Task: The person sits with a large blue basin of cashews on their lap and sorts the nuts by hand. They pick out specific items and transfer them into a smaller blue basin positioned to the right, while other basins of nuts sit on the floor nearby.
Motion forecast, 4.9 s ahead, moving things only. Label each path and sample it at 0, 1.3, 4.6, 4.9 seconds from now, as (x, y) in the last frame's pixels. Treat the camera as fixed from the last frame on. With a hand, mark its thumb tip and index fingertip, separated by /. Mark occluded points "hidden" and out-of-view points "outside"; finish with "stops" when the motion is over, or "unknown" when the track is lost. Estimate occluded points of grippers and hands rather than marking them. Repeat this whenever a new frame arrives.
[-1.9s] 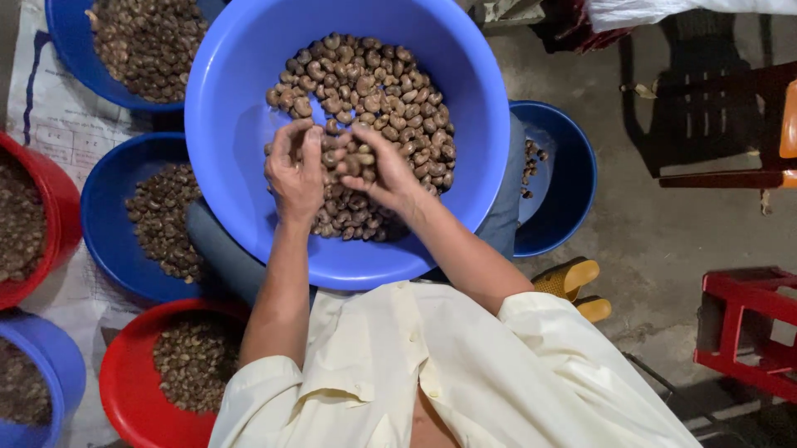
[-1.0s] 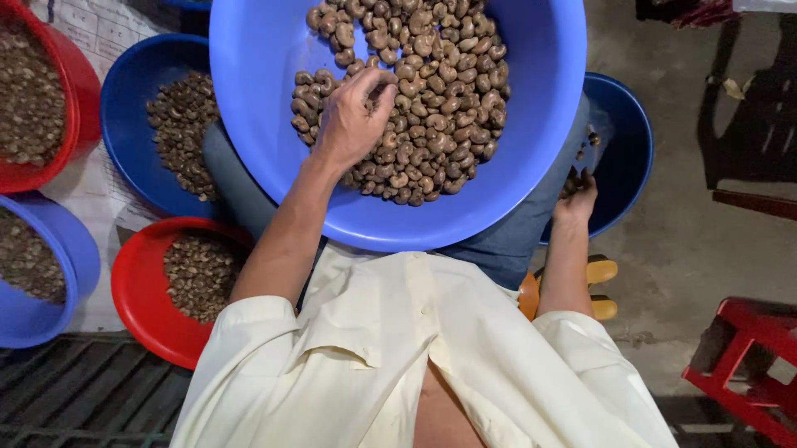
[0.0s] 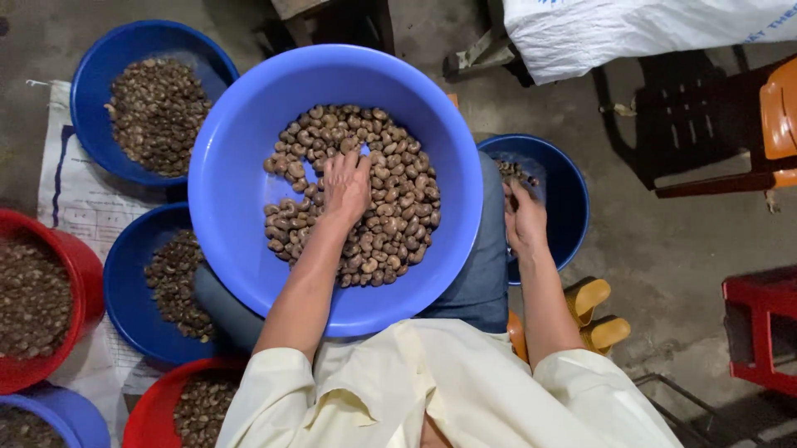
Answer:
left hand: (362, 177)/(365, 164) (309, 187)/(312, 178) (298, 185)/(309, 175) (311, 188)/(306, 179)
right hand: (510, 181)/(503, 183) (481, 195)/(491, 181) unknown

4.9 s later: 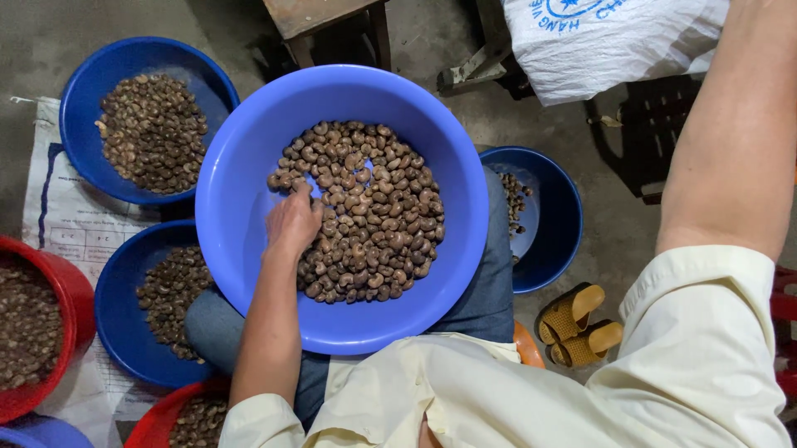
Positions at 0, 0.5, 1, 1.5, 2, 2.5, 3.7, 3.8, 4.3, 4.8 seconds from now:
handful of cashews: hidden hidden hidden hidden hidden (359, 190) (353, 196) (359, 188) (342, 185) (349, 178)
left hand: (321, 206)/(315, 196) (328, 220)/(317, 208) (331, 212)/(319, 207) (332, 217)/(320, 203) (335, 187)/(320, 178) (294, 166)/(302, 166) (314, 198)/(306, 194) (308, 204)/(310, 203) (316, 192)/(306, 193) (285, 160)/(296, 169)

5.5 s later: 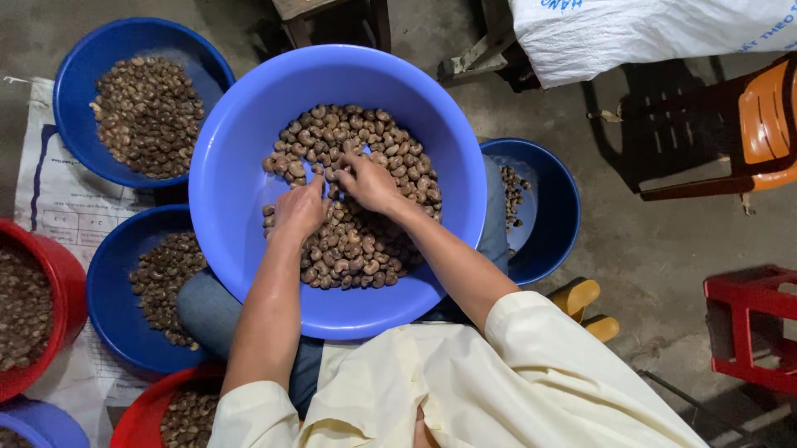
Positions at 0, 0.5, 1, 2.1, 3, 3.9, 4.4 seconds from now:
handful of cashews: (359, 183) (351, 188) (349, 187) (343, 203) (537, 178) hidden hidden
left hand: (329, 204)/(321, 194) (320, 198)/(313, 188) (315, 197)/(306, 187) (350, 182)/(349, 182) (360, 214)/(357, 200) (349, 219)/(347, 213) (357, 206)/(362, 187)
right hand: (338, 176)/(338, 172) (341, 178)/(331, 167) (336, 178)/(331, 172) (332, 168)/(320, 182) (553, 152)/(533, 155) (537, 168)/(540, 161) (393, 192)/(383, 188)

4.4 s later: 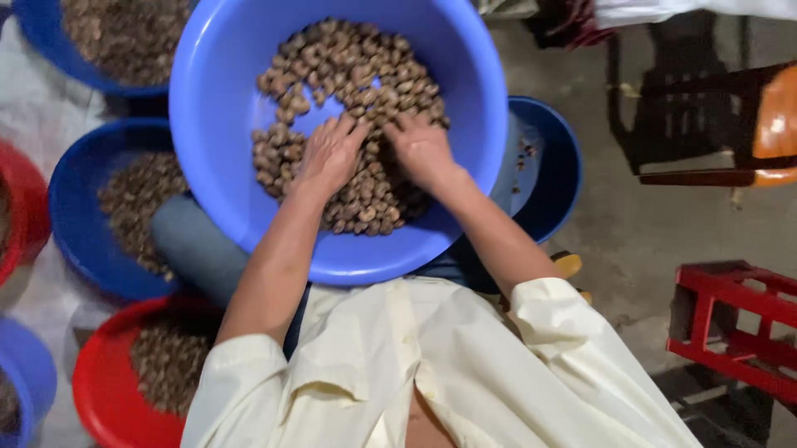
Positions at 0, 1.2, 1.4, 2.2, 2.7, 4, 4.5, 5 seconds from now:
handful of cashews: hidden (332, 141) (337, 158) (334, 171) (345, 174) (349, 178) (316, 139) (327, 137)
left hand: (357, 150)/(365, 128) (355, 117)/(355, 134) (365, 139)/(363, 143) (359, 172)/(361, 152) (377, 176)/(370, 154) (378, 190)/(369, 171) (320, 127)/(336, 131) (344, 132)/(353, 128)
right hand: (398, 138)/(388, 133) (382, 141)/(390, 143) (380, 180)/(392, 162) (375, 178)/(388, 167) (392, 178)/(398, 172) (400, 189)/(405, 190) (418, 146)/(412, 150) (391, 157)/(394, 144)

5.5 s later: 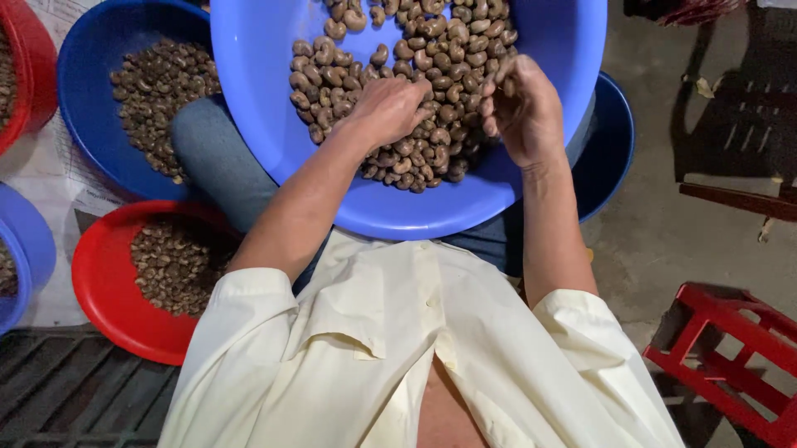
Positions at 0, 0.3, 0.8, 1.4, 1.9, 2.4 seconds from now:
handful of cashews: (398, 107) (408, 72) (368, 57) (378, 92) stops
left hand: (426, 116)/(416, 108) (437, 80)/(430, 82) (407, 40)/(401, 49) (403, 90)/(396, 84) (408, 96)/(398, 82) (405, 98)/(396, 85)
right hand: (514, 63)/(502, 77) (448, 77)/(455, 72) (442, 73)/(448, 81) (446, 68)/(445, 74) (436, 84)/(442, 83) (432, 103)/(433, 92)

